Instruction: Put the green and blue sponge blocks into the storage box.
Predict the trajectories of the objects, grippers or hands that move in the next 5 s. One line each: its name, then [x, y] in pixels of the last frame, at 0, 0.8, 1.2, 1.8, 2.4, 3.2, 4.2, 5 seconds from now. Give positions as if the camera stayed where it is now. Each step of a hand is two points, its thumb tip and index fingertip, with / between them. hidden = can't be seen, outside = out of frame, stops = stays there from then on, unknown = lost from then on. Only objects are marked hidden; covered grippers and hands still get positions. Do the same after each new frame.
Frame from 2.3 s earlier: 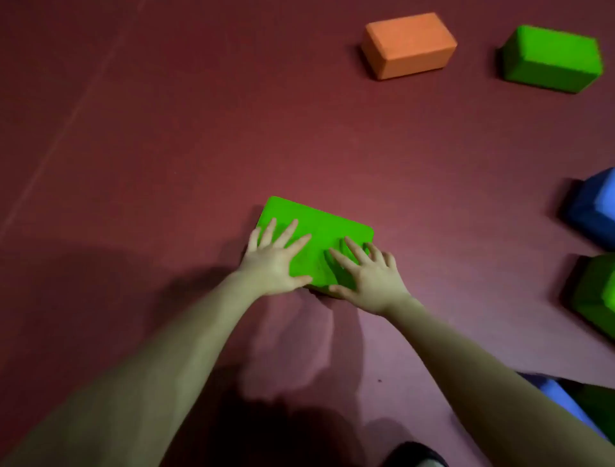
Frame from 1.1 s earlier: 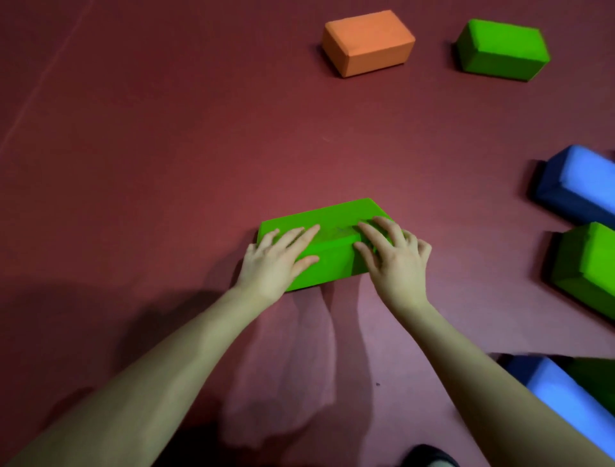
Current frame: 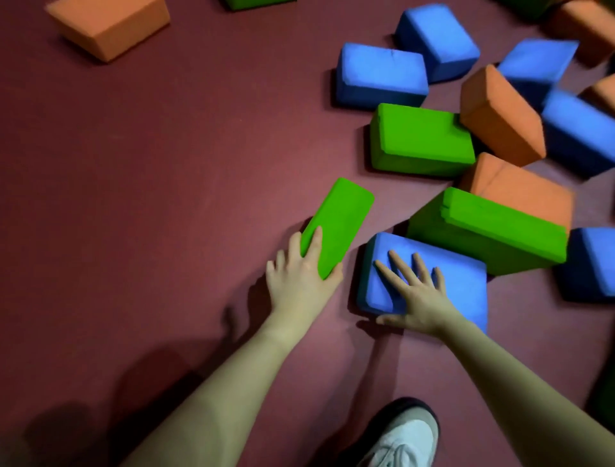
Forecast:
green sponge block: [327, 236] [331, 221] [328, 205] outside hidden hidden outside outside
blue sponge block: [423, 286] [423, 260] [401, 254] hidden hidden hidden outside outside
left hand: [337, 268]/[315, 242] [353, 235]/[330, 196] [344, 223]/[320, 183] unknown
right hand: [374, 321]/[381, 260] [379, 246]/[385, 206] [376, 262]/[378, 209] unknown

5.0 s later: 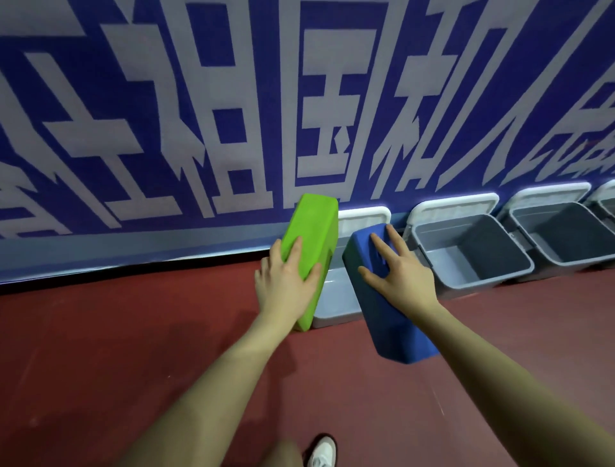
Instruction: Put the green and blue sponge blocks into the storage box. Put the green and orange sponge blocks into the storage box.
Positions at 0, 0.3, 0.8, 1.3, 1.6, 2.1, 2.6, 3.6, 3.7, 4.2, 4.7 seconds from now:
green sponge block: [307, 255] [316, 253] [314, 277] [320, 286] stops
blue sponge block: [389, 296] [379, 276] [350, 290] [356, 285] stops
left hand: [317, 261]/[296, 233] [324, 239]/[308, 227] [320, 263]/[308, 256] [337, 261]/[335, 255] [381, 273]/[378, 273] [532, 459]/[536, 453] outside outside outside outside outside
right hand: [362, 266]/[373, 231] [354, 241]/[362, 222] [336, 259]/[341, 247] [356, 265]/[359, 257] [398, 292]/[405, 283] outside outside outside outside outside outside

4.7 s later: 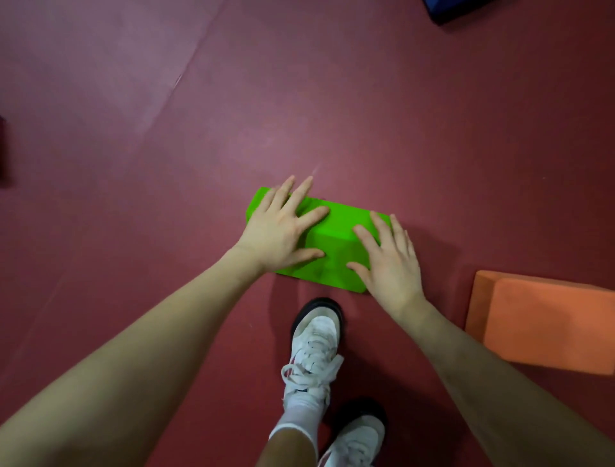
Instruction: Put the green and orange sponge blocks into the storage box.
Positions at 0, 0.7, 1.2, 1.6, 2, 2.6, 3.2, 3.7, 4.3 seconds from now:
green sponge block: [320, 241] [397, 239] [444, 280] [450, 312] [448, 332] [442, 345] outside hidden hidden
orange sponge block: [544, 323] [544, 323] [561, 325] [554, 322] [560, 342] [578, 373] outside hidden hidden
left hand: [319, 255]/[323, 205] [432, 265]/[418, 211] [497, 302]/[457, 267] [506, 339]/[465, 308] [511, 364]/[468, 332] [516, 387]/[465, 351] outside unknown
right hand: [351, 274]/[358, 228] [488, 265]/[510, 206] [539, 324]/[537, 267] [532, 335]/[540, 274] [559, 366]/[561, 323] [572, 388]/[547, 353] outside unknown

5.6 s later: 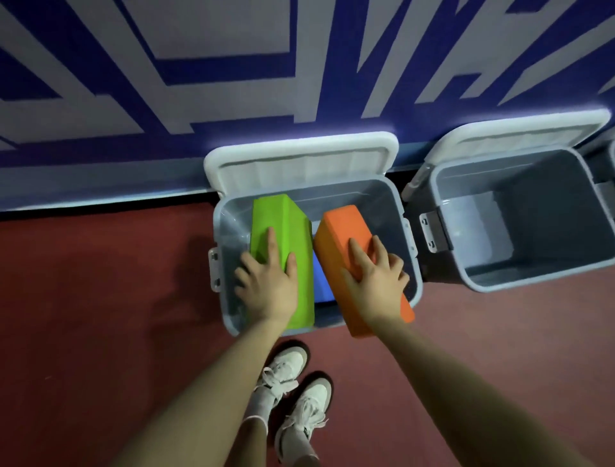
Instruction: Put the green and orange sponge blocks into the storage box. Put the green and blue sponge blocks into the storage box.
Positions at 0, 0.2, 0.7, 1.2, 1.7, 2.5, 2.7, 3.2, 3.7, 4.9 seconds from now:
green sponge block: [282, 260] [281, 254] [290, 240] [290, 240] hidden hidden hidden hidden hidden hidden
orange sponge block: [360, 270] [342, 259] [327, 258] [327, 258] [327, 258] hidden hidden hidden hidden hidden
left hand: [290, 251]/[266, 226] [289, 252]/[269, 230] [303, 255]/[299, 244] [613, 319]/[593, 281] outside outside outside outside outside outside
right hand: [344, 266]/[352, 238] [333, 258]/[340, 235] [360, 272]/[360, 247] outside outside outside outside outside outside outside

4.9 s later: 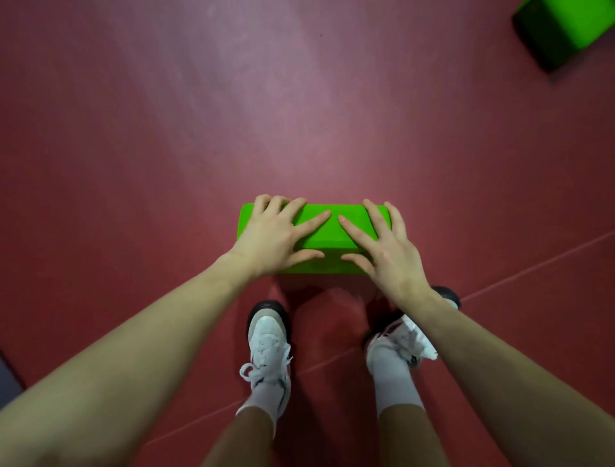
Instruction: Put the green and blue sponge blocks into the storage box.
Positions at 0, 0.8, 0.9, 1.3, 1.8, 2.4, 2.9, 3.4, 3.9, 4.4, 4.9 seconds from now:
green sponge block: [317, 237] outside outside outside outside outside outside outside outside outside hidden
left hand: [321, 251]/[320, 214] outside unknown
right hand: [343, 251]/[340, 216] outside outside unknown

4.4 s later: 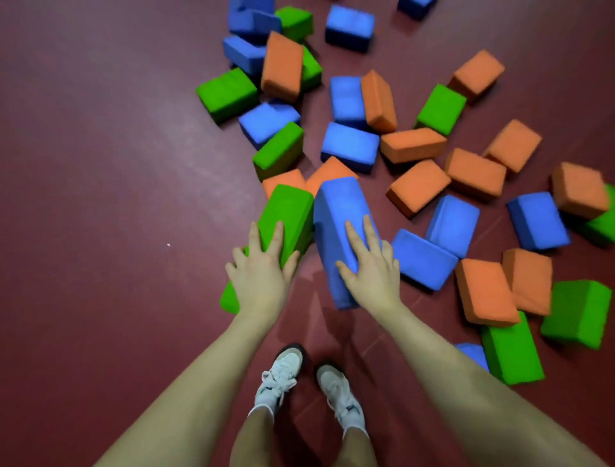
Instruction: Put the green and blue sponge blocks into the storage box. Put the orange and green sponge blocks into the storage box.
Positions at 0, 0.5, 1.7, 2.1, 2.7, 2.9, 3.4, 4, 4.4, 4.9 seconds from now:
green sponge block: [270, 248] [5, 452] hidden hidden outside outside outside outside outside hidden
blue sponge block: [346, 241] [111, 323] hidden hidden outside outside outside outside outside hidden
left hand: [296, 260]/[277, 232] outside unknown
right hand: [338, 263]/[347, 220] [78, 418]/outside unknown

